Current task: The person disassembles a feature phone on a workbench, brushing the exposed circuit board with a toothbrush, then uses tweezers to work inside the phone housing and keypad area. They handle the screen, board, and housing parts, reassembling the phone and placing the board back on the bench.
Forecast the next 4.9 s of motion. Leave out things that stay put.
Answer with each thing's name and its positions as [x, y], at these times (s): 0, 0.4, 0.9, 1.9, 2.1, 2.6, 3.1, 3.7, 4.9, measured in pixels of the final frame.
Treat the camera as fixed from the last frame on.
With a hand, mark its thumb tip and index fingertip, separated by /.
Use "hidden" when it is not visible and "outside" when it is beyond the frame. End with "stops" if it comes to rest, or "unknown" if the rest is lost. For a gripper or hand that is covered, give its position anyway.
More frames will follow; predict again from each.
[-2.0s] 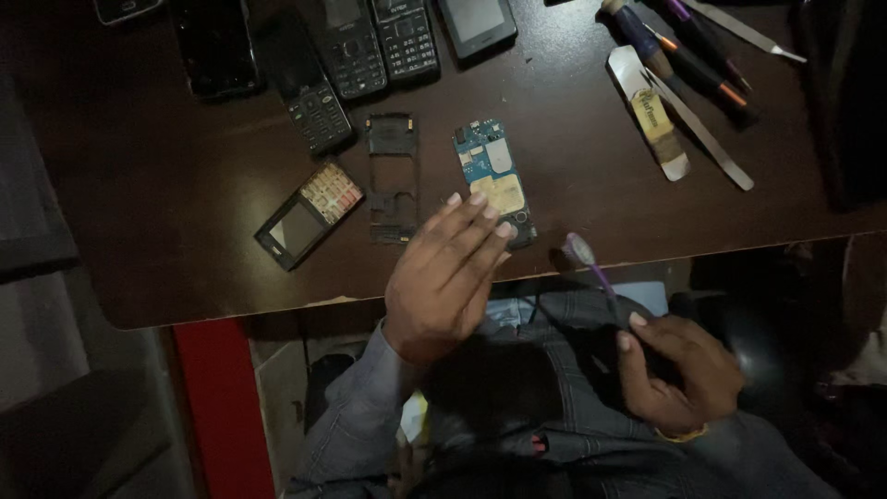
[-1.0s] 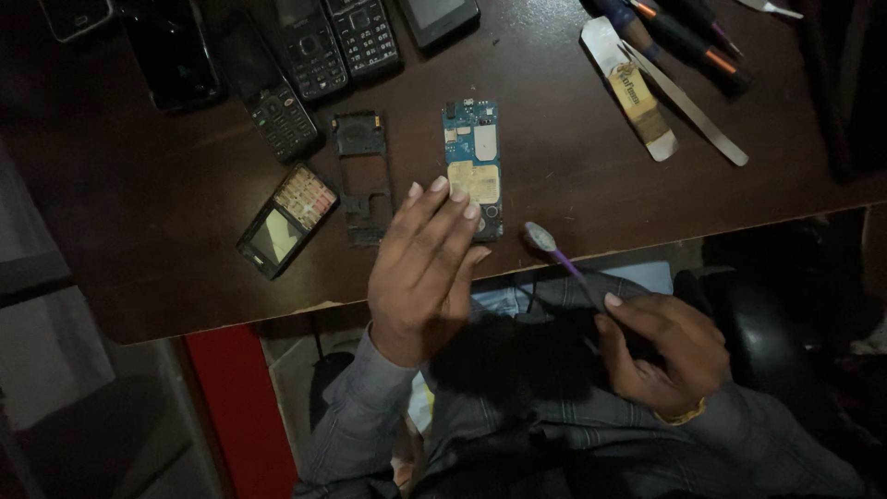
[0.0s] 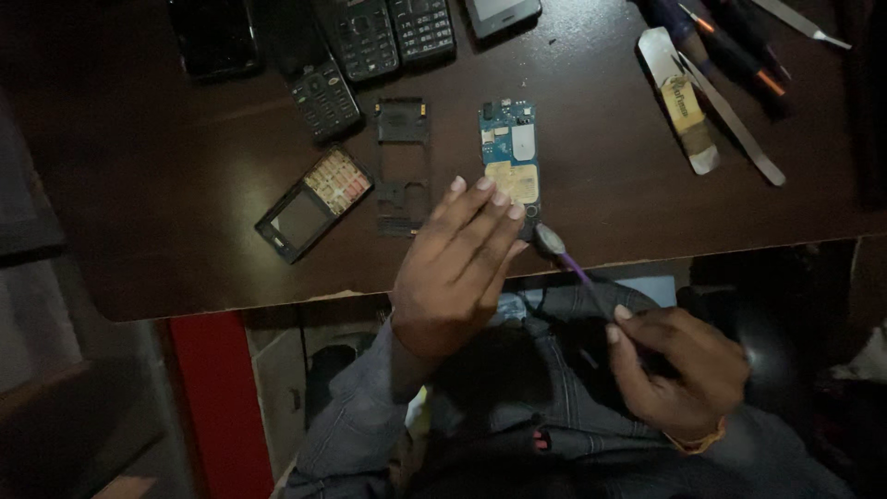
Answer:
purple toothbrush: [593, 292] [589, 286] [589, 277] [566, 268] [559, 254] [567, 254] [633, 286] [625, 287] [623, 261]
blue phone circuit board with screen: [511, 171] [506, 169] [500, 169] [474, 178] [475, 180] [482, 175] [478, 180] [482, 194] [508, 205]
left hand: [520, 247]/[520, 209] [518, 245]/[518, 205] [511, 246]/[510, 208] [489, 254]/[482, 211] [493, 253]/[486, 213] [499, 250]/[490, 210] [460, 243]/[480, 199] [505, 252]/[509, 214] [511, 246]/[506, 201]
right hand: [617, 318]/[628, 318] [607, 317]/[618, 314] [609, 313]/[619, 305] [584, 305]/[591, 291] [577, 291]/[583, 273] [585, 300]/[593, 277] [646, 319]/[661, 308] [634, 311]/[650, 307] [634, 289]/[650, 281]

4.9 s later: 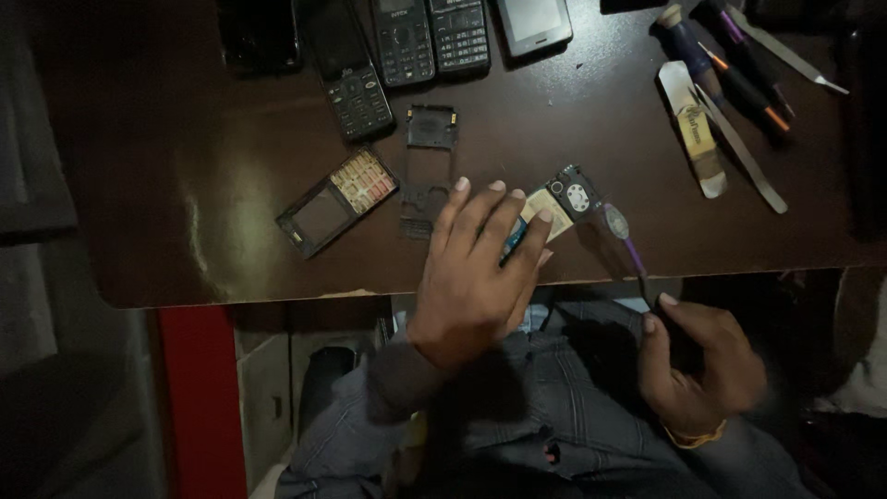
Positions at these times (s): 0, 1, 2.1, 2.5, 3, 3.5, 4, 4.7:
purple toothbrush: [643, 281] [645, 265] [621, 277] [595, 293] [636, 268] [711, 288] [696, 273] [756, 234]
left hand: [543, 257]/[543, 214] [539, 257]/[528, 213] [542, 258]/[541, 219] [544, 255]/[544, 216] [545, 255]/[543, 217] [542, 257]/[539, 212] [542, 263]/[529, 200] [555, 268]/[531, 197]
right hand: [653, 309]/[671, 301] [648, 292]/[662, 285] [632, 312]/[643, 304] [612, 322]/[623, 313] [649, 302]/[659, 294] [711, 324]/[741, 314] [699, 322]/[724, 308] [746, 296]/[758, 287]

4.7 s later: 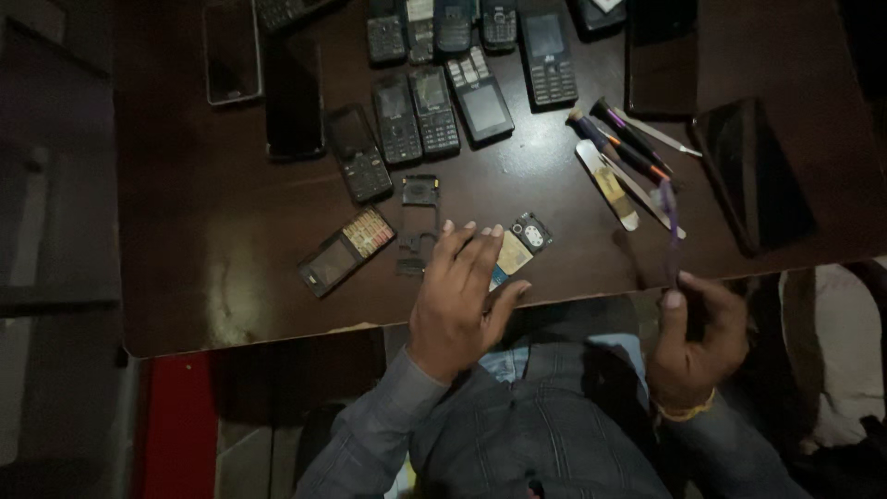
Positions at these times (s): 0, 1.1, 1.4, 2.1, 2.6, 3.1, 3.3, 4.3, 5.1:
purple toothbrush: [672, 259] [546, 297] [547, 301] [527, 300] [525, 293] [613, 257] [605, 263] [582, 232] [562, 209]
blue phone circuit board with screen: [509, 254] [502, 254] [503, 254] [502, 254] [504, 252] [503, 252] [504, 252] [486, 238] [486, 238]
left hand: [524, 283]/[499, 227] [463, 307]/[468, 281] [460, 310]/[464, 281] [463, 312]/[467, 282] [467, 315]/[470, 283] [466, 313]/[469, 279] [474, 303]/[469, 289] [492, 282]/[444, 271] [432, 260]/[384, 254]
right hand: [677, 308]/[684, 300] [574, 331]/[569, 307] [577, 342]/[571, 317] [572, 324]/[557, 300] [579, 320]/[558, 290] [630, 286]/[635, 274] [628, 287]/[635, 282] [603, 260]/[605, 245] [592, 262]/[598, 235]

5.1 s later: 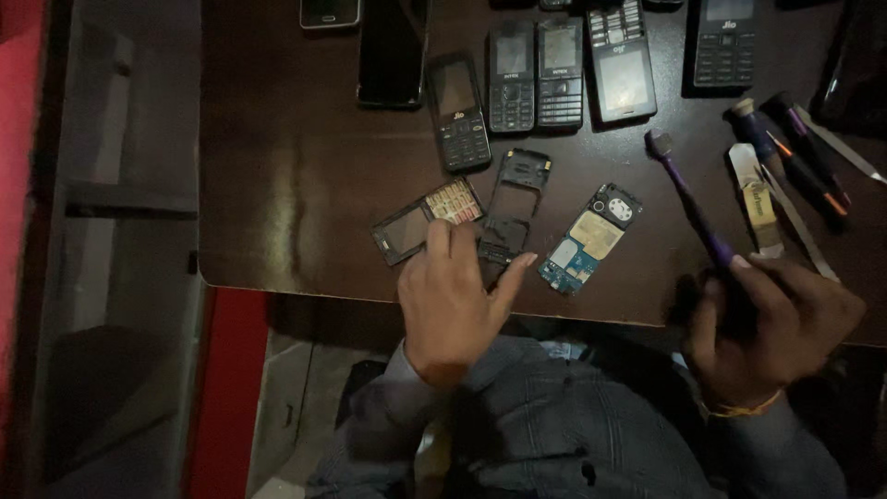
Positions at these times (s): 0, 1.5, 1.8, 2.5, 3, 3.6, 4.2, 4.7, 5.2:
purple toothbrush: [703, 226] [755, 202] [740, 208] stops
blue phone circuit board with screen: [592, 240] [592, 240] [592, 240] [592, 240] [597, 237] [594, 228] [585, 276] [609, 277] [663, 320]
black phone housing frame: [510, 216] [516, 213] [520, 210] [685, 323] [775, 301] [782, 304] [693, 301] [643, 277] [643, 277]
left hand: [529, 258]/[476, 240] [492, 242]/[471, 232] [495, 241]/[474, 231] [612, 344]/[599, 319] [639, 266]/[580, 236] [637, 253]/[598, 225] [615, 285]/[595, 277] [611, 306]/[610, 303] [679, 363]/[689, 316]
right hand: [718, 293]/[740, 266] [766, 272]/[788, 260] [750, 267]/[780, 262] [675, 364]/[678, 316] [765, 323]/[757, 287] [768, 322]/[752, 280] [698, 317]/[685, 276] [656, 290]/[689, 226] [687, 329]/[705, 277]

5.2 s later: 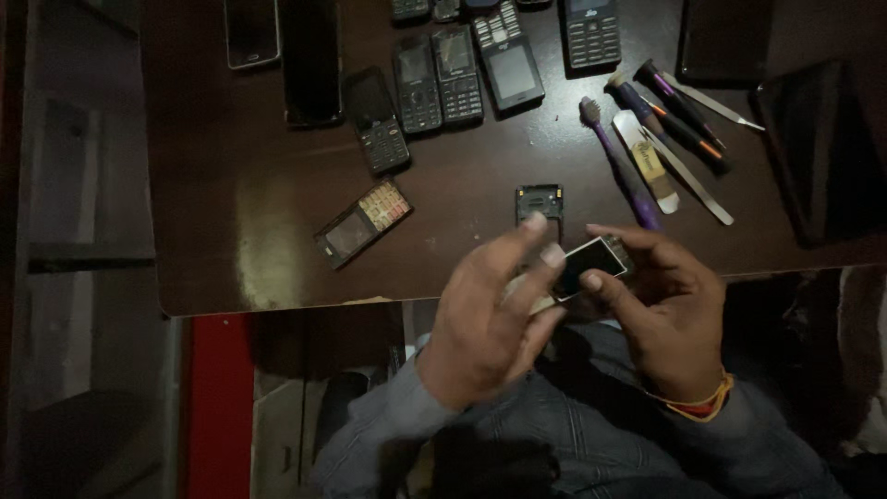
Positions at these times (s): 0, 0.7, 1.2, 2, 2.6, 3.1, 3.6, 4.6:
blue phone circuit board with screen: [571, 277] [584, 314] [571, 298] [579, 301] [562, 286] [547, 275] [537, 280] [510, 284]
left hand: [567, 303]/[553, 254] [565, 334]/[575, 298] [551, 321]/[560, 279] [554, 325]/[568, 285] [539, 316]/[549, 274] [530, 305]/[534, 263] [522, 300]/[533, 273] [499, 292]/[536, 238]
right hand: [587, 280]/[595, 230] [581, 282]/[602, 254] [604, 286]/[634, 216] [669, 256]/[667, 213] [626, 287]/[628, 242] [587, 314]/[580, 304] [590, 320]/[583, 314] [527, 366]/[540, 341]

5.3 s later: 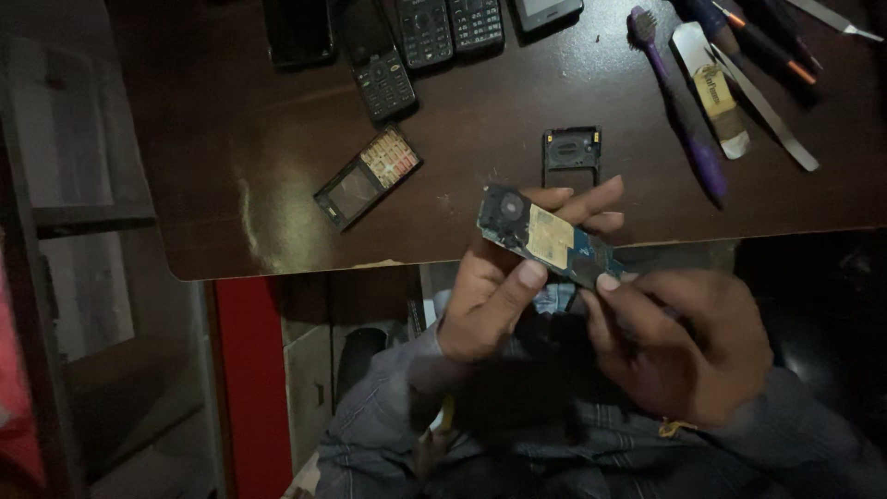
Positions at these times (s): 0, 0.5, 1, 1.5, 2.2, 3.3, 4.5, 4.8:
blue phone circuit board with screen: [553, 241] [553, 234] [561, 215] [562, 214] [541, 225] [574, 240] [600, 262] [604, 265]
left hand: [538, 264]/[561, 204] [528, 251]/[548, 214] [542, 245]/[486, 174] [549, 253]/[498, 194] [521, 255]/[474, 227] [577, 294]/[572, 299] [592, 319]/[590, 299] [595, 313]/[592, 311]
right hand: [593, 314]/[609, 287] [610, 277]/[626, 262] [620, 247]/[627, 246] [623, 251]/[627, 244] [605, 259]/[609, 243] [633, 270]/[635, 257] [657, 274]/[667, 272] [654, 282]/[671, 272]

